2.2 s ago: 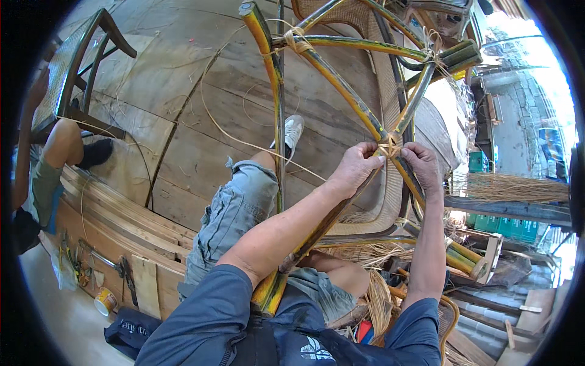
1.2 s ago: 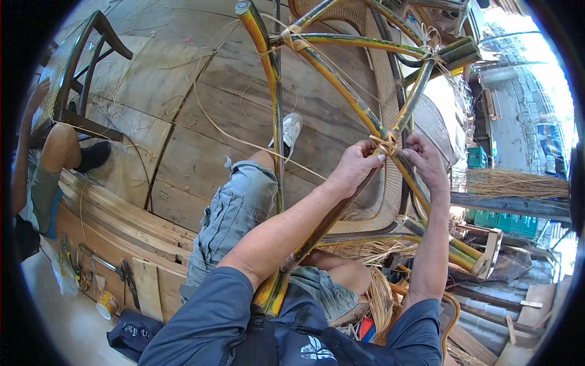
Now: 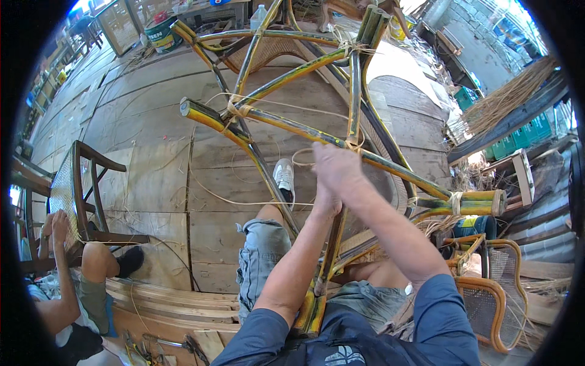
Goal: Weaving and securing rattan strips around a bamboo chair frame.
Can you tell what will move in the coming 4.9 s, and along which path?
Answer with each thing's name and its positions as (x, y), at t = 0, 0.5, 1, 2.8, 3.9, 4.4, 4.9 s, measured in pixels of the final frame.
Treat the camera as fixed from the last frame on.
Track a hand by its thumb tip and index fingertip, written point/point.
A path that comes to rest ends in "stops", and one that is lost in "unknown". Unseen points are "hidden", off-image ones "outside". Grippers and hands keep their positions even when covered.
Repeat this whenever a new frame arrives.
long thin rattan strip: (300, 154) (289, 152) (280, 161) (273, 214) (332, 157) (314, 174) (303, 176)
bamboo chair frame: (353, 146) (356, 148) (355, 150) (351, 150) (368, 151) (358, 145) (358, 149)
left hand: (341, 167)/(342, 161) (345, 166)/(347, 160) (355, 164)/(355, 158) (352, 162)/(353, 157) (352, 162)/(352, 157) (360, 162)/(358, 151) (362, 162)/(363, 156)
right hand: (321, 163)/(323, 158) (303, 163)/(306, 159) (252, 216)/(252, 215) (180, 299)/(180, 296) (182, 204)/(177, 197) (339, 104)/(334, 109) (337, 99)/(327, 108)

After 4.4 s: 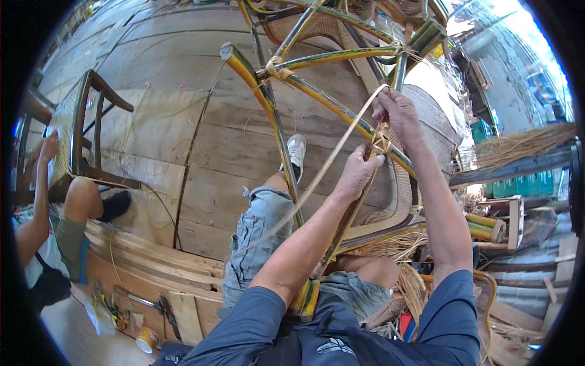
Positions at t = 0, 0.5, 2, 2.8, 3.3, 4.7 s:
long thin rattan strip: (334, 156) (324, 154) (325, 141) (360, 159) hidden (315, 79)
bamboo chair frame: (382, 140) (381, 143) (351, 125) (352, 127) (340, 114) (376, 142)
left hand: (381, 156)/(380, 146) (383, 157)/(384, 151) (345, 131)/(351, 138) (347, 137)/(345, 143) (337, 115)/(332, 127) (365, 135)/(368, 147)
right hand: (377, 96)/(370, 99) (381, 90)/(368, 95) (359, 182)/(356, 177) (341, 186)/(337, 182) (359, 187)/(353, 182) (391, 95)/(390, 104)

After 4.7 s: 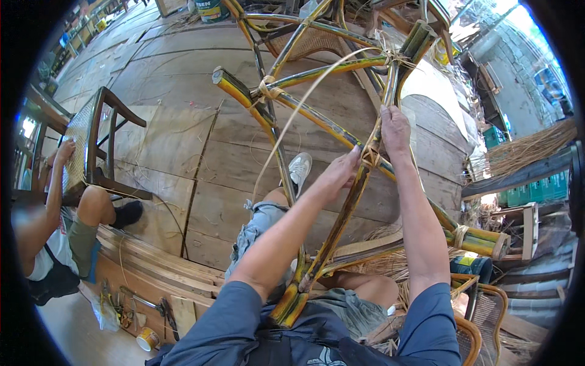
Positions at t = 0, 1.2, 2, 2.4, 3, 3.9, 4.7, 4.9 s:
long thin rattan strip: (306, 96) (222, 135) (311, 87) (321, 109) (283, 81) (319, 159) (268, 208) (214, 243)
left hand: (357, 149)/(363, 162) (365, 157)/(372, 157) (343, 165)/(340, 164) (353, 148)/(365, 156) (357, 150)/(361, 153) (359, 164)/(358, 162) (200, 262)/(197, 252) unknown
right hand: (383, 106)/(384, 117) (411, 50)/(418, 41) (354, 162)/(355, 159) (362, 153)/(359, 151) (368, 161)/(365, 159) (342, 242)/(330, 246) (378, 153)/(377, 145) (359, 165)/(361, 155)

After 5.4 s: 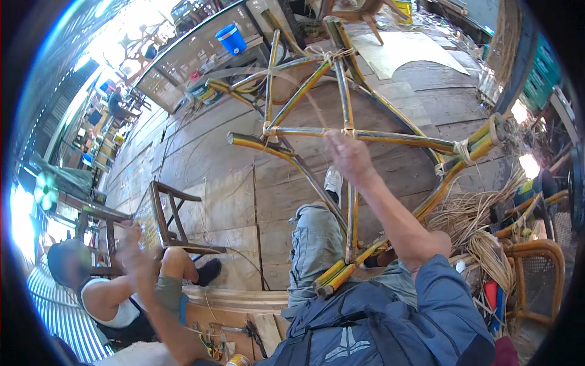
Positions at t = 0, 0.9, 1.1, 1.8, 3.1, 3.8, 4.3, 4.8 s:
long thin rattan strip: (297, 87) (318, 101) (367, 109) (311, 182) (351, 162) (315, 198) (313, 201) (321, 194)
left hand: (155, 243)/(138, 229) (315, 182)/(324, 190) (300, 195)/(305, 193) (273, 198)/(286, 193) (280, 200)/(288, 198) (291, 206)/(305, 204) (290, 209)/(304, 205) (303, 200)/(309, 204)
right hand: (330, 142)/(329, 138) outside unknown

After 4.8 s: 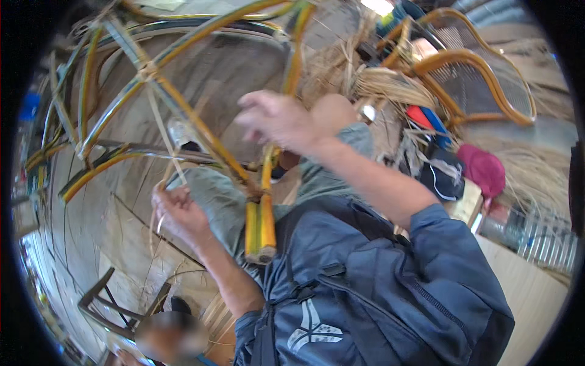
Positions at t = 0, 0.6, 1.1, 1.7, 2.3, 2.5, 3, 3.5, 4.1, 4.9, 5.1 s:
long thin rattan strip: (169, 165) (169, 155) (174, 148) (173, 144) (190, 163) (169, 201) (161, 219) (174, 229) (184, 237) (188, 169) (188, 164)
black-handled cutting pliers: hidden (392, 208) (392, 208) (392, 208) (411, 179) (357, 183) (296, 123) hidden hidden hidden hidden
grey cloth rag: (409, 154) (409, 154) (405, 168) (452, 152) stops
left hand: (159, 190)/(168, 187) (150, 192)/(162, 206) (153, 186)/(164, 202) (149, 187)/(160, 193) (177, 179)/(178, 176) (179, 176)/(180, 172) (206, 164)/(206, 159) (190, 177)/(192, 166) (191, 180)/(189, 170) (184, 193)/(183, 175) (187, 194)/(183, 177)
right hand: (249, 112)/(245, 108) (379, 216)/(383, 215) (396, 183)/(397, 186) (439, 188)/(440, 194) (408, 194)/(403, 185) (365, 194)/(355, 182) (292, 127)/(289, 114) (366, 139)/(364, 131) (189, 159)/(192, 161) (164, 99)/(168, 105) (164, 93)/(165, 100)

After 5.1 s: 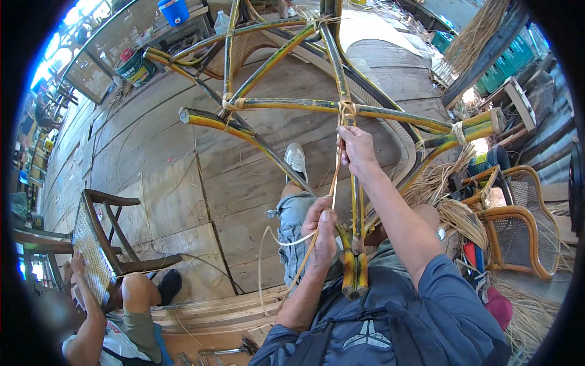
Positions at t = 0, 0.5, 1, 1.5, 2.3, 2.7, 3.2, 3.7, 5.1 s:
long thin rattan strip: (333, 192) (326, 188) (316, 186) (311, 197) (304, 213) (315, 199) (317, 174) (304, 176) (292, 161)
bamboo chair frame: (347, 108) (347, 108) (347, 108) (347, 108) (347, 108) (347, 110) (345, 110) (345, 111) (329, 103)
left hand: (327, 213)/(329, 199) (319, 214)/(319, 197) (308, 211)/(308, 195) (293, 202)/(300, 191) (330, 190)/(325, 181) (339, 103)/(336, 94) (343, 117)/(337, 117) (340, 121)/(333, 123) (321, 101)/(314, 104)
right hand: (340, 128)/(337, 134) (341, 122)/(338, 126) (340, 114)/(337, 117) (367, 113)/(362, 115) (321, 153)/(316, 154) (329, 158)/(323, 158) (340, 122)/(339, 123) (328, 133)/(323, 137) (435, 301)/(436, 300)

